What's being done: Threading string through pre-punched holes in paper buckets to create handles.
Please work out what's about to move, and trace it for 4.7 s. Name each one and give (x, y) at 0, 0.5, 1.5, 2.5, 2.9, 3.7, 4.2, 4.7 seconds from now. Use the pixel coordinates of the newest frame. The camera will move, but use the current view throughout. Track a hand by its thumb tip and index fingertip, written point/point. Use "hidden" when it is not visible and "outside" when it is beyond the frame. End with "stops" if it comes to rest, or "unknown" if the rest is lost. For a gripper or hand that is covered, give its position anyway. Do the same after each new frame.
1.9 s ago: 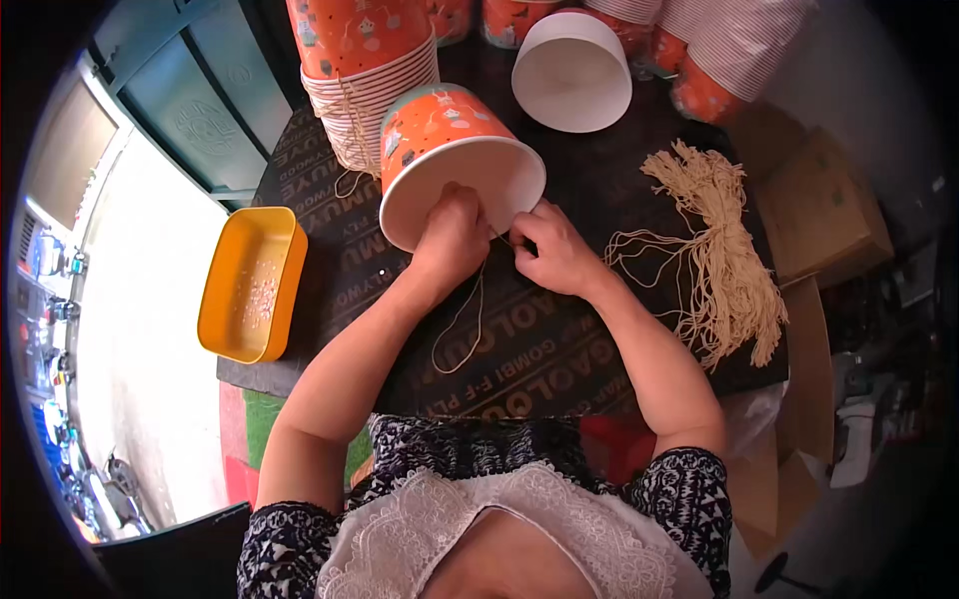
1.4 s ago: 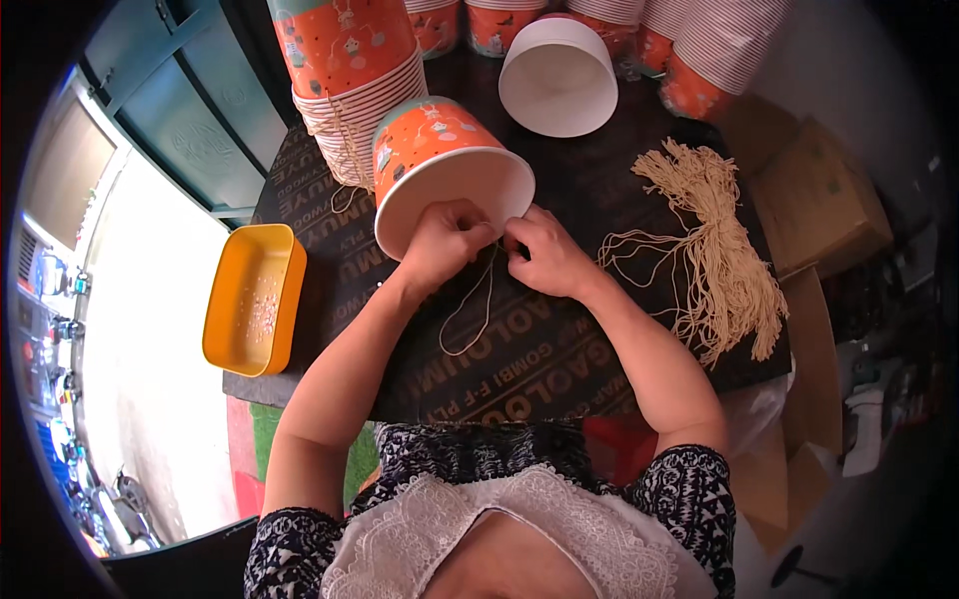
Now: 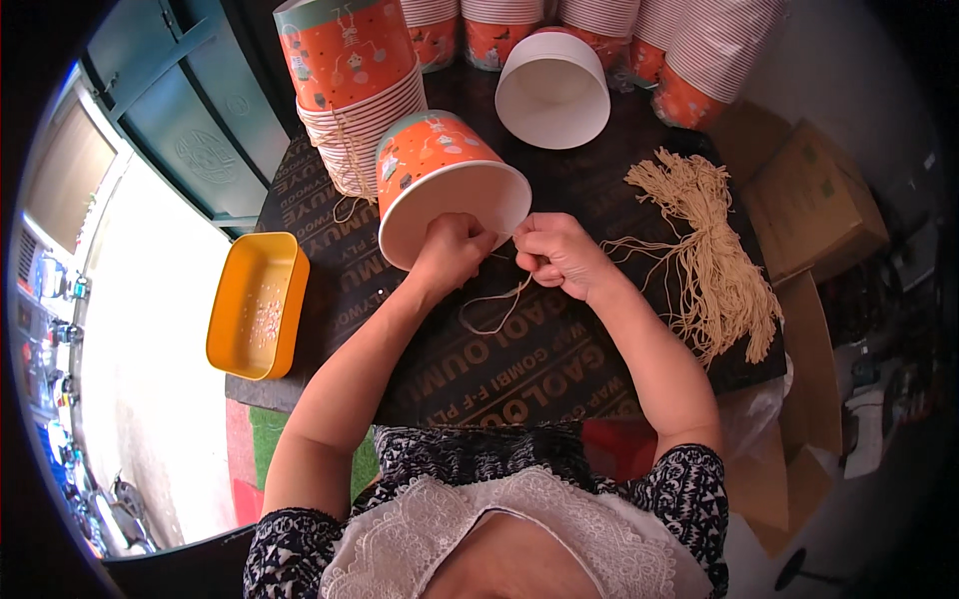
piece of beige string: (491, 329) (532, 302) (535, 311) stops
left hand: (496, 234)/(488, 248) (497, 234)/(486, 252) (492, 250)/(491, 250) (488, 236)/(490, 244) (491, 238)/(491, 245) (486, 227)/(487, 235) (478, 225)/(486, 224) (479, 242)/(481, 240)
right hand: (521, 242)/(521, 247) (525, 236)/(534, 232) (507, 235)/(508, 233) (509, 238)/(506, 221) (508, 243)/(505, 233) (495, 238)/(501, 232) stops

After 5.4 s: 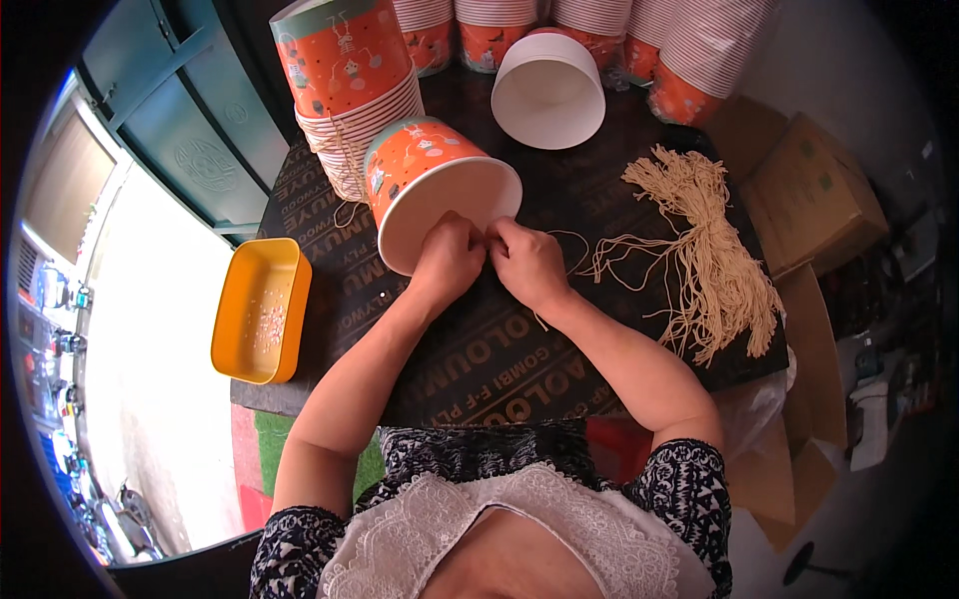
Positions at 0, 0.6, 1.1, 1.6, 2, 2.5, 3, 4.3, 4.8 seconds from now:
orange patterned paper bucket: (441, 190) (444, 190) (440, 188) (441, 187) (440, 188) (438, 190) (433, 194) (425, 239) (415, 212)
piece of beige string: (539, 319) (537, 316) (536, 303) (535, 303) (535, 305) (535, 305) (534, 304) (478, 225) (513, 258)
left hand: (478, 247)/(478, 243) (475, 248)/(478, 247) (480, 244)/(476, 241) (485, 253)/(482, 249) (474, 244)/(476, 244) (473, 245)/(470, 244) (469, 246)/(462, 243) (385, 278)/(363, 242) (368, 268)/(370, 251)
right hand: (496, 240)/(496, 234) (495, 244)/(495, 240) (495, 241)/(490, 241) (496, 240)/(491, 238) (498, 238)/(498, 236) (507, 235)/(510, 233) (509, 234)/(511, 234) (495, 244)/(490, 210) (567, 288)/(569, 287)

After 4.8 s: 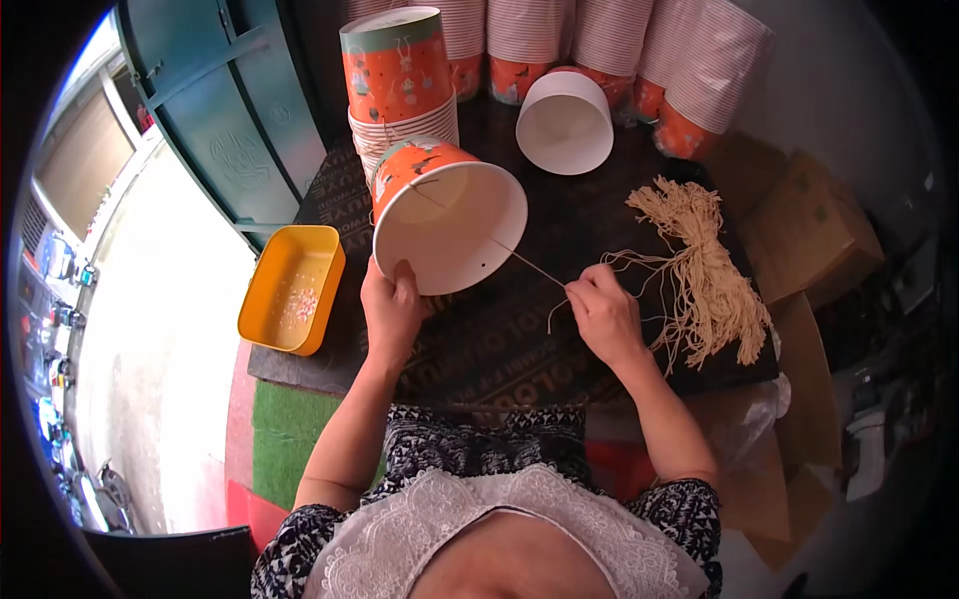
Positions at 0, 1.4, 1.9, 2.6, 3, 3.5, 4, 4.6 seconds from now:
orange patterned paper bucket: (447, 216) (448, 223) (434, 221) (469, 236) (474, 240) (479, 243) (480, 245) (469, 244)
piece of beige string: (527, 264) (528, 297) (480, 311) (446, 337) stops
left hand: (400, 260)/(403, 247) (412, 269)/(422, 273) (421, 272)/(436, 278) (445, 292)/(461, 291) (448, 298)/(465, 295) (451, 300)/(470, 294) (451, 296)/(471, 298) (447, 296)/(463, 288)
right hand: (573, 292)/(575, 291) (646, 285)/(648, 276) (583, 287)/(572, 267) (528, 320)/(534, 294) (520, 328)/(536, 325) (519, 326)/(535, 322) (519, 326)/(532, 322) (519, 311)/(531, 305)

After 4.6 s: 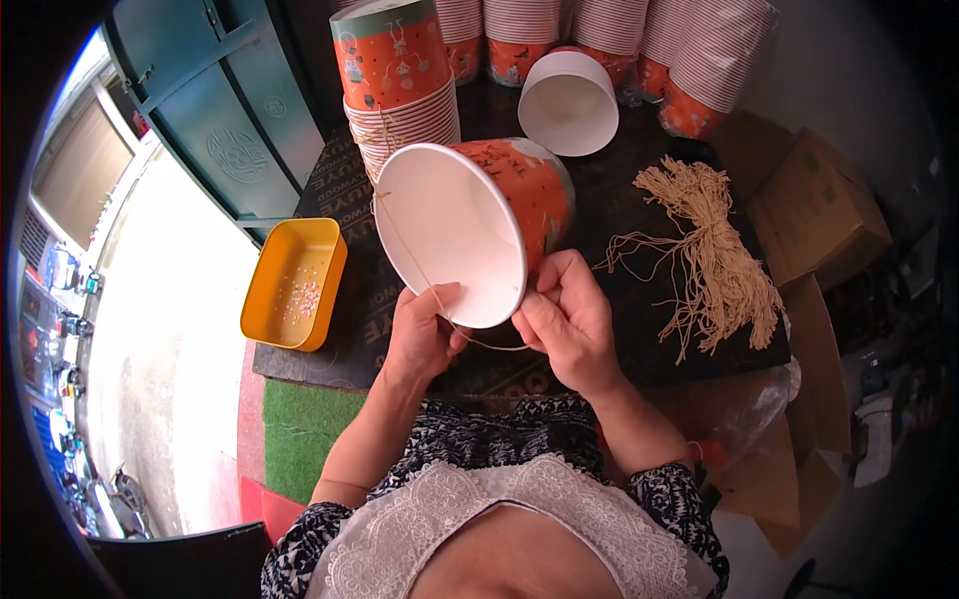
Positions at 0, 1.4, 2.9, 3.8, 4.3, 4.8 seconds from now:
orange patterned paper bucket: (472, 229) (458, 194) (457, 203) (478, 195) (483, 191) (485, 190)
piece of beige string: (451, 325) (501, 285) (487, 271) (497, 244) (501, 260) (502, 251)
left hand: (452, 284)/(468, 275) (497, 235)/(497, 237) (484, 245)/(477, 246) (511, 246)/(509, 248) (512, 247)/(504, 259) (511, 256)/(509, 251)
right hand: (526, 298)/(539, 292) (509, 226)/(516, 226) (520, 264)/(523, 265) (526, 241)/(528, 241) (523, 257)/(527, 261) (519, 247)/(518, 246)

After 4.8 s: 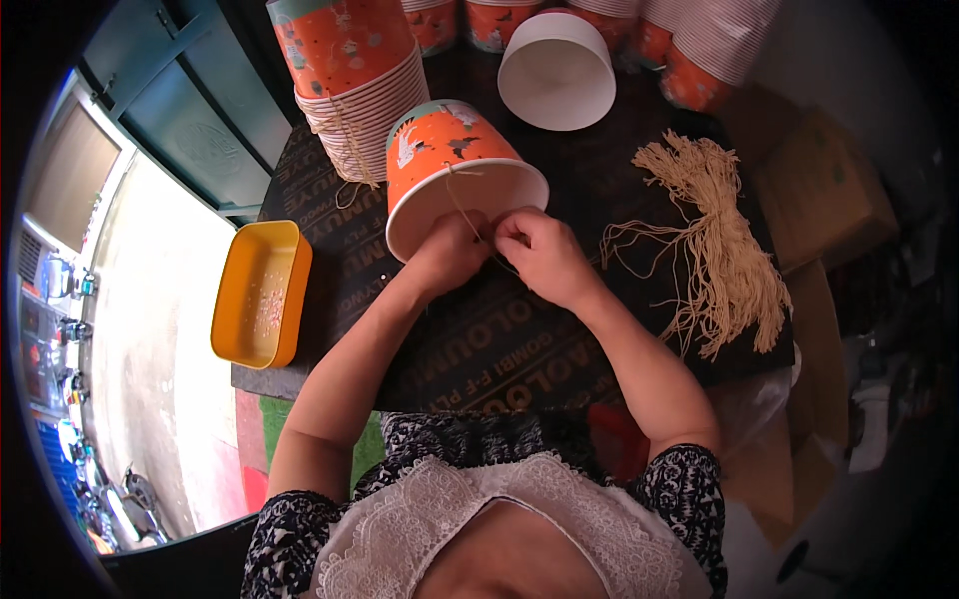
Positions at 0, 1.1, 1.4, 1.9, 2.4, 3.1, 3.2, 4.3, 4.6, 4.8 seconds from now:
piece of beige string: (482, 243) (460, 263) (461, 262) (463, 254) (462, 262) (475, 271) (476, 274) (460, 280) (470, 274) (471, 271)
right hand: (501, 240)/(500, 238) (504, 241)/(502, 231) (499, 239)/(502, 236) (503, 238)/(507, 237) (506, 230)/(505, 225) (506, 228)/(498, 216) (508, 229)/(498, 213) (502, 237)/(500, 229) (507, 245)/(507, 237) (507, 256)/(507, 249)

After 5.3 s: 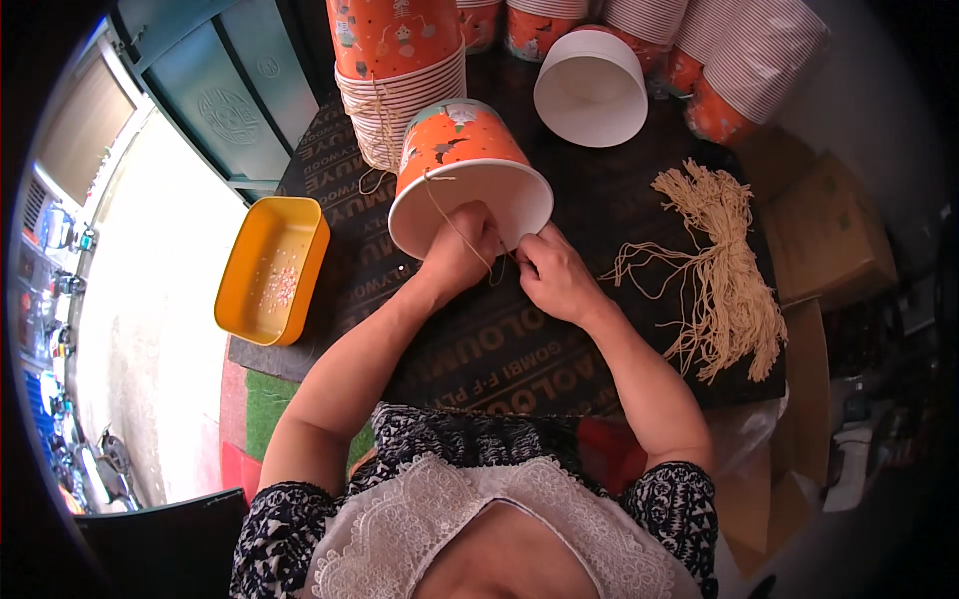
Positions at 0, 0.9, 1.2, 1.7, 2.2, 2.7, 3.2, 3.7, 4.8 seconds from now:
piece of beige string: (485, 265) (481, 259) (478, 256) (476, 256) (497, 251) (506, 249) (491, 226) (498, 227) (514, 243)
left hand: (492, 232)/(492, 229) (516, 233)/(510, 244) (514, 234)/(508, 247) (503, 236)/(502, 244) (509, 228)/(504, 242) (509, 241)/(506, 237) (512, 239)/(506, 238) (507, 231)/(506, 236) (512, 237)/(510, 240)
right hand: (528, 263)/(528, 258) (530, 263)/(517, 241) (530, 256)/(529, 250) (471, 344)/(477, 335) (541, 254)/(551, 215) (546, 252)/(550, 249) (529, 259)/(536, 254) (514, 271)/(519, 249) (531, 250)/(540, 244)

